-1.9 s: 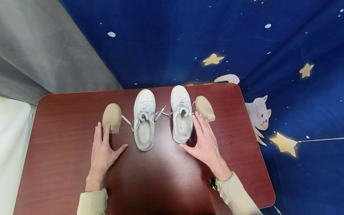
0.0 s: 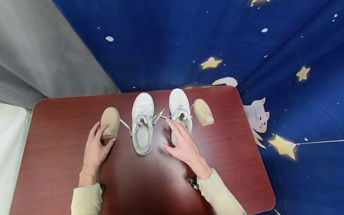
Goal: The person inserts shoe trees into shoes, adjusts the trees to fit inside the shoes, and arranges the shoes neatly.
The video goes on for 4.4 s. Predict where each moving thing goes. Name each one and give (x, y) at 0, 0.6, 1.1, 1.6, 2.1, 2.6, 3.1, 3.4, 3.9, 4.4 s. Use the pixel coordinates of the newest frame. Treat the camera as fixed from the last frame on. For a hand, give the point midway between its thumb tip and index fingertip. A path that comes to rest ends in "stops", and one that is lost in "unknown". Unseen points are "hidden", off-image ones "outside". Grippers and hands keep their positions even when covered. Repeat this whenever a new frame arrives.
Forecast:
right hand: (161, 133) (159, 131) (156, 128) (154, 127) (153, 126) (150, 125) (148, 125) (147, 124) stops

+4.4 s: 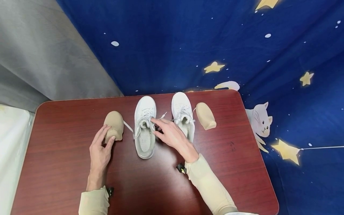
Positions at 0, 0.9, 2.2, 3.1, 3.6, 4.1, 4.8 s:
beige shoe tree: (114, 126) (115, 130) (117, 135) (119, 138) (123, 141) (127, 144) (132, 148)
left hand: (109, 132) (109, 136) (110, 142) (111, 145) (114, 148) (117, 151) (122, 155)

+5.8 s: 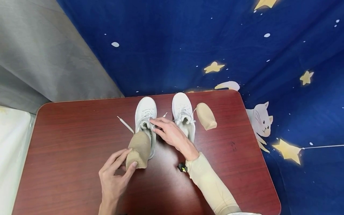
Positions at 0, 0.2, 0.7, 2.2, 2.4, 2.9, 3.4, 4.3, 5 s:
beige shoe tree: (139, 150) (140, 150) (141, 149) (146, 149) (146, 149) (147, 148) (148, 146) stops
left hand: (130, 156) (131, 157) (133, 157) (139, 156) (140, 155) (140, 154) (141, 152) (141, 149) (141, 148)

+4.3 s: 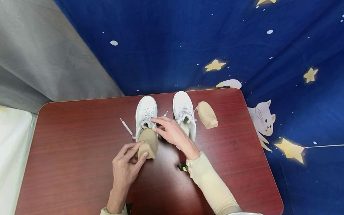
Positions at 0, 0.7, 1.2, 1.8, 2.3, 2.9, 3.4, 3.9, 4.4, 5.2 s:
beige shoe tree: (148, 144) (148, 143) (148, 143) (148, 142) (148, 142) (148, 141) (148, 140) (148, 140) (148, 139) (147, 137)
left hand: (141, 148) (141, 148) (141, 146) (142, 146) (142, 145) (141, 144) (141, 143) (140, 141) (140, 140) (140, 138)

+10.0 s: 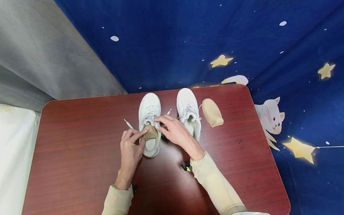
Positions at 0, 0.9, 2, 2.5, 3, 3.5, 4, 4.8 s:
right hand: (152, 125) (152, 124) (152, 124) (152, 123) (153, 123) (156, 126) (159, 127) (164, 128)

